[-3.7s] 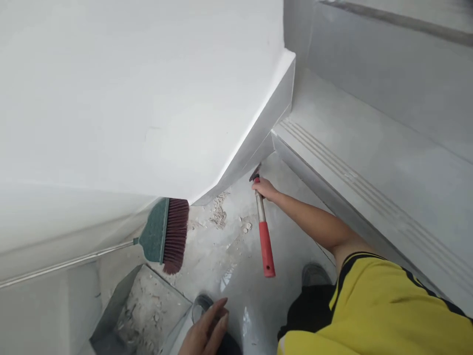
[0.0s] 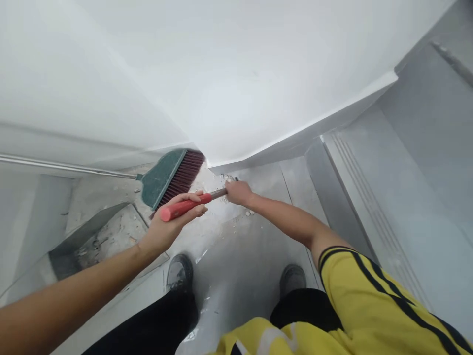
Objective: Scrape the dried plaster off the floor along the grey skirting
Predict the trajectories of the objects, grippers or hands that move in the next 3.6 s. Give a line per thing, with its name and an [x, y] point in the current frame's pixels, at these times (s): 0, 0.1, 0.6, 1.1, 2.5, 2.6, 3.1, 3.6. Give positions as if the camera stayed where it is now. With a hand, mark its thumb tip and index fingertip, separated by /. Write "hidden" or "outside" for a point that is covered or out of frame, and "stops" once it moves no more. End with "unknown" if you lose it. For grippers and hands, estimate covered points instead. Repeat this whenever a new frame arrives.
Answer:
red-handled metal scraper: [207, 197] [219, 197] [177, 201] [199, 198] [240, 225] [252, 223] [170, 250] [186, 234]
left hand: [202, 210]/[200, 203] [213, 212]/[213, 203] [151, 218]/[157, 209] [164, 217]/[173, 207] [206, 247]/[218, 234] [222, 245]/[233, 230] [116, 306]/[129, 293] [140, 275]/[150, 262]
right hand: [228, 192]/[228, 188] [242, 188]/[242, 184] [206, 191]/[207, 188] [225, 190]/[227, 187] [268, 212]/[270, 209] [277, 214]/[279, 211] [191, 229]/[195, 224] [214, 216]/[217, 212]

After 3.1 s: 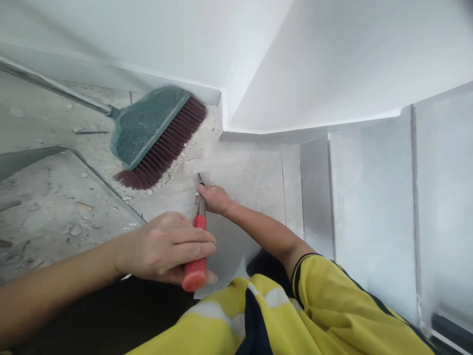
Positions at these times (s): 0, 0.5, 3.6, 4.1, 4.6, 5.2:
red-handled metal scraper: [200, 221] [210, 205] [223, 173] [220, 168] [217, 174] [212, 184]
green broom with maroon bristles: [146, 124] [146, 124] hidden outside stops
left hand: [195, 284]/[217, 268] [199, 249]/[216, 235] unknown
right hand: [199, 199]/[200, 193] [223, 186]/[224, 182] [192, 159]/[194, 154] [188, 154]/[190, 148] [178, 159]/[182, 151] [176, 170]/[176, 162]

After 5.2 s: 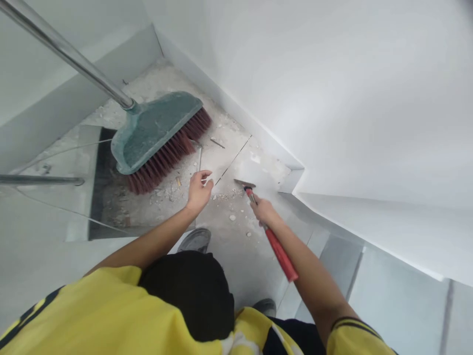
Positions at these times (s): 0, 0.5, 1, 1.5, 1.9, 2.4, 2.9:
red-handled metal scraper: [267, 228] [256, 216] [263, 192] [254, 203] [253, 219] [255, 239] [258, 221]
left hand: [212, 180]/[211, 173] [205, 176]/[205, 170] [203, 193]/[203, 187] [211, 200]/[212, 195] [209, 199]/[210, 194] [211, 200]/[212, 195] [234, 214]/[233, 215]
right hand: [251, 201]/[250, 193] [246, 190]/[249, 182] [253, 180]/[255, 176] [242, 183]/[245, 175] [241, 193]/[244, 184] [239, 211]/[243, 200] [248, 190]/[250, 185]

